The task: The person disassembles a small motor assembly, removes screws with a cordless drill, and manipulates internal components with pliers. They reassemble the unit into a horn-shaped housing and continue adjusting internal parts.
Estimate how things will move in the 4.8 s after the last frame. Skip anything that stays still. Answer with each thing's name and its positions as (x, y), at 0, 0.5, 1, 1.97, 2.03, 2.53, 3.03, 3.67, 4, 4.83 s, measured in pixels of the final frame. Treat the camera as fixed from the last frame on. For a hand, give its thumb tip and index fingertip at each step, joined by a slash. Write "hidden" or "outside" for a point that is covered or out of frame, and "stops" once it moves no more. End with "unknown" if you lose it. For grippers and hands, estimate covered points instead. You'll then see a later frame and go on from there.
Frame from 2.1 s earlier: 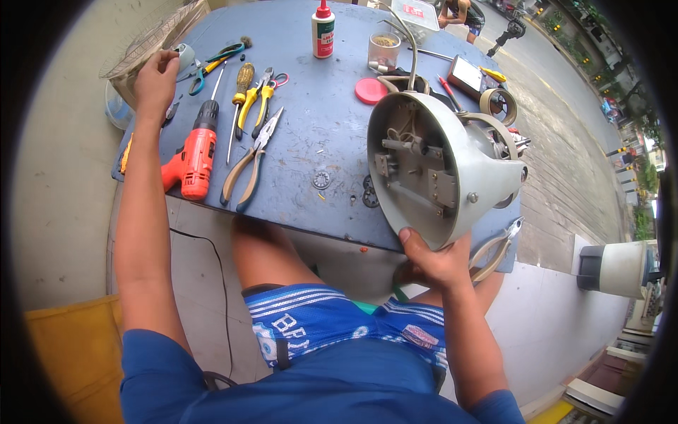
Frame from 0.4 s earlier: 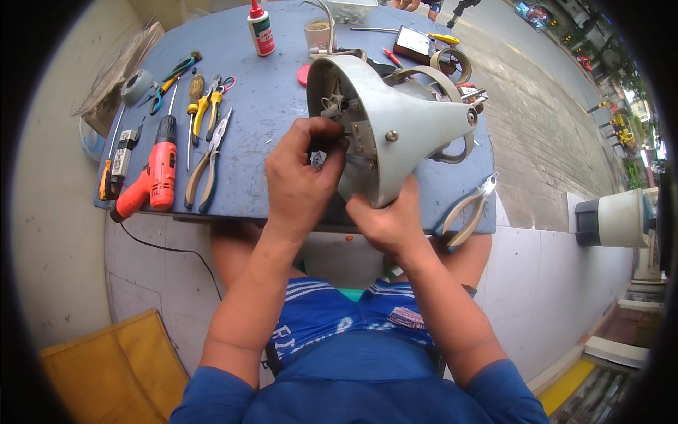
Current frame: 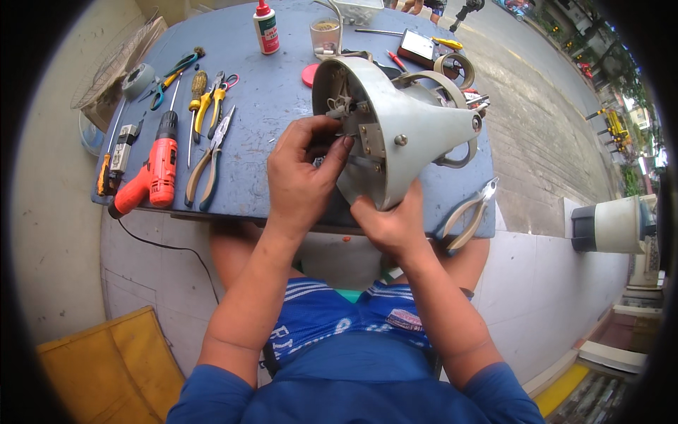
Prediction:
left hand: (345, 142)/(336, 131) (346, 144)/(341, 131) (350, 138)/(344, 132) (348, 146)/(346, 134) (347, 147)/(346, 135) (347, 144)/(344, 129) (347, 149)/(351, 137) (355, 140)/(345, 128) (357, 137)/(348, 120) (332, 146)/(334, 125)
right hand: (360, 201)/(359, 156) (362, 199)/(359, 158) (364, 198)/(364, 171) (365, 203)/(366, 178) (365, 205)/(365, 180) (365, 199)/(367, 175) (366, 201)/(365, 175) (366, 199)/(369, 162) (365, 197)/(369, 162) (353, 187)/(371, 136)

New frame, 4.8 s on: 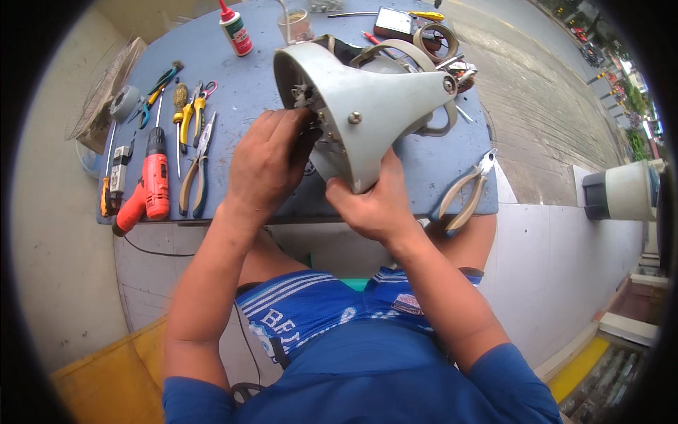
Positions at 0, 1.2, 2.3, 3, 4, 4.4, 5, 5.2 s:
grey horn-shaped fan motor housing: (358, 111) (349, 101) stops
needle-nose pliers with blue and tan handles: (198, 161) (489, 253) (457, 192) stops
combination pliers with blue and tan handles: (472, 182) (472, 182) (267, 232) (313, 266) (256, 219) (241, 144) (253, 123) (256, 125)
left hand: (310, 137)/(307, 116) (437, 296)/(430, 252) (303, 327)/(294, 312) (330, 322)/(339, 326) (263, 270)/(268, 230) (188, 195)/(204, 122) (199, 152)/(207, 93) (199, 142)/(208, 92)
right hand: (334, 176)/(346, 121) (470, 264)/(468, 239) (450, 228)/(462, 194) (332, 311)/(344, 281) (223, 241)/(236, 213) (233, 118)/(218, 110) (230, 97)/(238, 103) (223, 102)/(241, 109)

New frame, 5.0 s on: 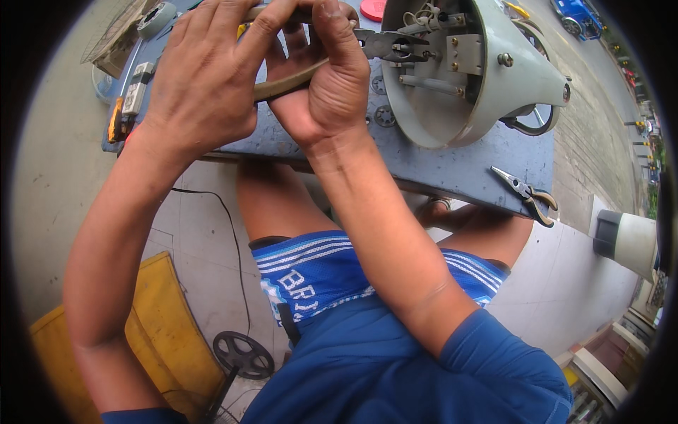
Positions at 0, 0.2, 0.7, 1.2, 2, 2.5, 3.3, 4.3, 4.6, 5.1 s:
needle-nose pliers with blue and tan handles: (527, 193) (527, 193) (527, 193) (527, 193) (518, 195) (480, 207) (487, 151) (475, 162) (489, 180) (490, 179)
combination pliers with blue and tan handles: (344, 48) (348, 52) (350, 52) (355, 52) (258, 76) (211, 86) (241, 94) (323, 97) (351, 91) (405, 92)
left hand: (254, 69)/outside (257, 56)/outside (265, 55)/(304, 2) (240, 80)/(292, 7) (218, 110)/(250, 35) (174, 117)/(219, 72) (184, 128)/(245, 91) (256, 155)/(242, 77) (273, 146)/(265, 90) (298, 189)/(313, 135)
right hand: (328, 8)/(336, 18) (319, 10)/(339, 25) (322, 13)/(344, 31) (316, 14)/(332, 27) (515, 217)/(537, 195) (463, 265)/(458, 234) (481, 222)/(453, 190) (484, 204)/(463, 161) (489, 208)/(470, 166) (489, 206)/(468, 167)

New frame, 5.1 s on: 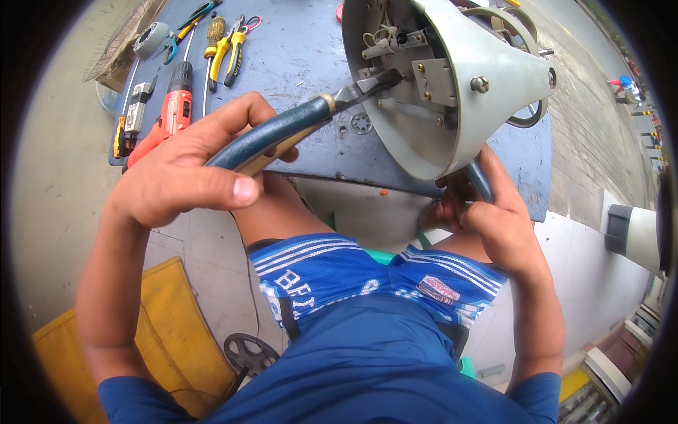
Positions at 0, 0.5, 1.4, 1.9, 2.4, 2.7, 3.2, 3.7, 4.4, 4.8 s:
combination pliers with blue and tan handles: (318, 111) (316, 105) (314, 99) (319, 104) (319, 97) (317, 99) (326, 110) (322, 92) (325, 122) (320, 115)
left hand: (252, 205)/(277, 151) (261, 167)/(245, 104) (243, 155)/(276, 94) (275, 155)/(277, 100) (275, 178)/(289, 85) (262, 107)/(258, 81) (270, 173)/(293, 125) (270, 133)/(265, 80) (294, 176)/(295, 108) (274, 197)/(296, 141)
right hand: (469, 209)/(448, 168) (467, 208)/(447, 161) (465, 213)/(444, 154) (461, 212)/(441, 156) (461, 207)/(443, 157) (461, 211)/(440, 153) stops

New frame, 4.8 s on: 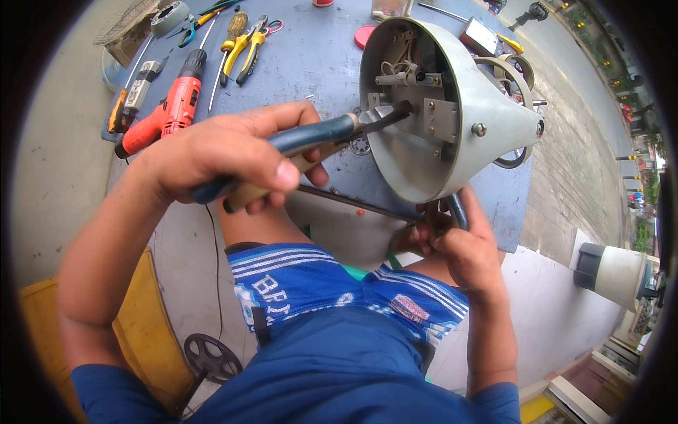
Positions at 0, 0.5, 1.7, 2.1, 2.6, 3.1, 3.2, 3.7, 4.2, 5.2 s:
combination pliers with blue and tan handles: (334, 131) (336, 137) (321, 138) (331, 125) (324, 120) (329, 117) (331, 119) (336, 111) (336, 121) (338, 121)
left hand: (281, 199)/(304, 151) (287, 172)/(294, 146) (273, 214)/(295, 177) (260, 195)/(308, 150) (244, 178)/(282, 153) (260, 169)/(307, 144) (259, 172)/(298, 148) (265, 152)/(303, 85) (290, 156)/(296, 114) (275, 171)/(291, 122)

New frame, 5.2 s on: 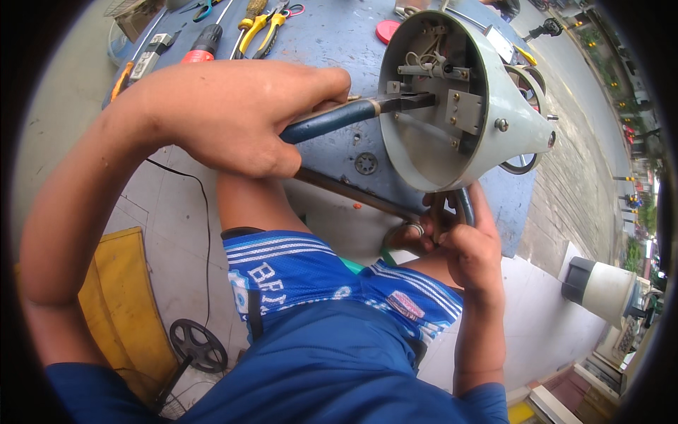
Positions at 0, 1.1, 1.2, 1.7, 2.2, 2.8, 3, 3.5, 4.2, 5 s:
needle-nose pliers with blue and tan handles: (457, 206) (456, 207) (456, 206) (457, 208) (456, 205) (456, 205) (456, 205) (440, 201) (454, 209) (455, 209)
combination pliers with blue and tan handles: (360, 109) (357, 102) (354, 99) (350, 108) (362, 85) (359, 100) (358, 93) (342, 115) (353, 108) (349, 89)
left hand: (290, 154)/(311, 105) (296, 156)/(344, 98) (304, 133)/(344, 70) (333, 129)/(332, 134) (287, 93)/(317, 64) (313, 130)/(341, 89) (309, 114)/(324, 79) (295, 108)/(325, 122) (262, 93)/(264, 97) (222, 50)/(260, 53)
right hand: (447, 236)/(436, 176) (444, 237)/(434, 176) (444, 236)/(434, 175) (443, 236)/(434, 177) (444, 235)/(434, 175) (444, 237)/(434, 176) (445, 235)/(434, 176) (432, 229)/(425, 190) (444, 236)/(434, 178) (443, 237)/(436, 175)

